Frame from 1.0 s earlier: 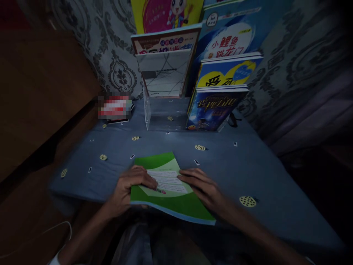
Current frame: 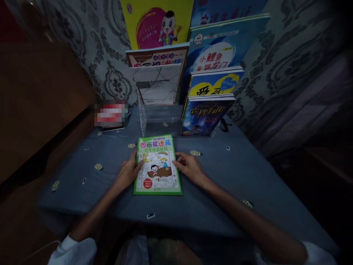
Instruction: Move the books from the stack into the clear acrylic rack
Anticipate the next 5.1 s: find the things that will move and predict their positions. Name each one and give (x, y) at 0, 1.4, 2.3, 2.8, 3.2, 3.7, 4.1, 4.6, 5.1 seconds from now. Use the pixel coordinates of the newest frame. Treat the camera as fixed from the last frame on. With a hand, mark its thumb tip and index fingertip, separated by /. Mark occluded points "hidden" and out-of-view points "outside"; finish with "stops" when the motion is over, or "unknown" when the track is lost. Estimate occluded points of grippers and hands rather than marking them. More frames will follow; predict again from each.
left hand: (142, 160)/(140, 151) (142, 147)/(143, 142) (159, 144)/(162, 140) (166, 143)/(169, 139) (166, 143)/(171, 138) (167, 150)/(174, 147) (167, 157)/(174, 154) (164, 175)/(174, 172) (161, 189)/(173, 189)
right hand: (171, 161)/(170, 157) (170, 159)/(166, 154) (170, 158)/(165, 153) (170, 159)/(165, 153) (170, 159)/(165, 154) (170, 160)/(166, 155) (177, 154)/(169, 147) (173, 157)/(166, 151) (169, 177)/(165, 155)

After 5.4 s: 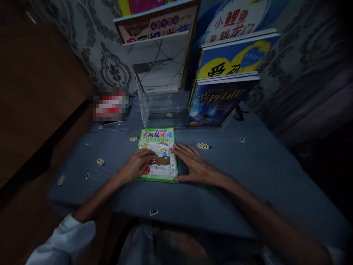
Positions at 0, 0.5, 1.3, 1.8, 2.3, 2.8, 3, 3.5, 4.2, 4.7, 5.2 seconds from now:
green picture book: (157, 153) (157, 153) (157, 153) (157, 153) (157, 153) (157, 153) (157, 153) (157, 153) (157, 154) (157, 156) (158, 143)
left hand: (150, 161)/(159, 158) (143, 136)/(146, 132) (132, 180)/(140, 173) (161, 191)/(169, 181) (177, 191)/(181, 181) (176, 190)/(182, 180) (176, 190)/(182, 180) (174, 190)/(182, 181) (146, 152)/(145, 142) (143, 148)/(141, 144) (141, 136)/(140, 132)
right hand: (174, 180)/(168, 149) (174, 181)/(169, 150) (173, 179)/(169, 149) (173, 180)/(169, 150) (171, 163)/(166, 151) (138, 147)/(137, 137) (147, 145)/(146, 134) (164, 147)/(165, 131) (171, 180)/(167, 148) (174, 184)/(167, 149) (174, 153)/(173, 143)

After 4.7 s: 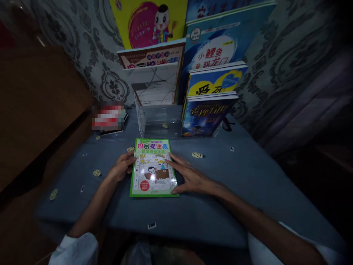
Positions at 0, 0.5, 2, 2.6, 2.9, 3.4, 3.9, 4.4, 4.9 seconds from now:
green picture book: (154, 166) (155, 154) (156, 167) stops
left hand: (140, 158)/(138, 155) (139, 147)/(138, 143) (153, 152)/(156, 145) (169, 150)/(174, 144) (170, 153)/(175, 147) (173, 166)/(180, 161) (175, 205)/(183, 190) (161, 196)/(180, 190) (160, 177)/(168, 171)
right hand: (171, 194)/(164, 159) (170, 162)/(169, 153) (174, 165)/(168, 162) (174, 166)/(167, 162) (174, 166)/(168, 163) (179, 157)/(173, 156) (175, 165)/(168, 162) (174, 167)/(168, 162) (172, 171)/(167, 161)

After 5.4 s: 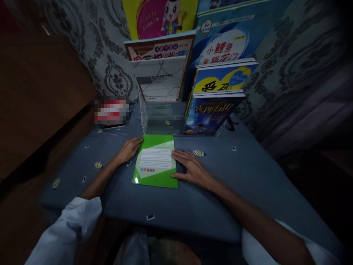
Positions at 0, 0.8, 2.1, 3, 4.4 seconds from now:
green picture book: (157, 159) (157, 159) (158, 188) (156, 172) (154, 36)
left hand: (140, 145)/(145, 141) (142, 194)/(154, 184) (144, 228)/(146, 184) (142, 164)/(144, 152) (132, 59)/(130, 56)
right hand: (171, 177)/(168, 155) (170, 175)/(168, 155) (184, 228)/(171, 181) (187, 173)/(176, 162) (185, 59)/(179, 63)

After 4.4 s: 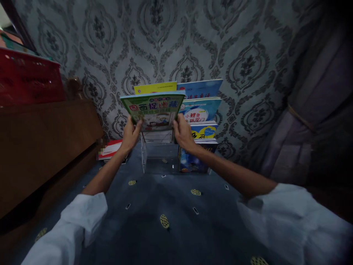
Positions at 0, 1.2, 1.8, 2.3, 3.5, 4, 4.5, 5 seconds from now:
green picture book: (155, 112) (157, 122) (158, 125) stops
left hand: (142, 121)/(140, 118) (143, 128)/(142, 128) (142, 128)/(142, 127) (143, 126)/(144, 121) (143, 126)/(144, 121) (143, 128)/(144, 122) (140, 138)/(140, 128) (126, 155)/(120, 148)
right hand: (174, 123)/(170, 123) (174, 122)/(170, 119) (176, 126)/(172, 115) unknown

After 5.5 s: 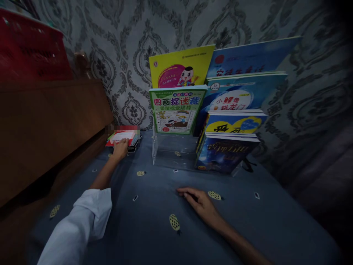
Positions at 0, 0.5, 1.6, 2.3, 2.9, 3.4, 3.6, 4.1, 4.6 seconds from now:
red and white book: (122, 137) (121, 143) (123, 141) (141, 190) (140, 189) (141, 190) (143, 195) (166, 214) (175, 211)
left hand: (126, 147)/(130, 140) (127, 153)/(130, 148) (121, 149)/(125, 143) (138, 183)/(137, 171) (122, 148)/(122, 148) (136, 166)/(137, 161) (139, 171)/(141, 163) (163, 183)/(167, 176) (155, 177)/(158, 176)
right hand: (182, 193)/(175, 192) (183, 194)/(176, 195) (183, 195)/(176, 195) (183, 196)/(176, 196) (183, 196)/(176, 196) (183, 196)/(175, 196) (184, 198)/(174, 197) (182, 201)/(173, 195) (185, 197)/(177, 190)

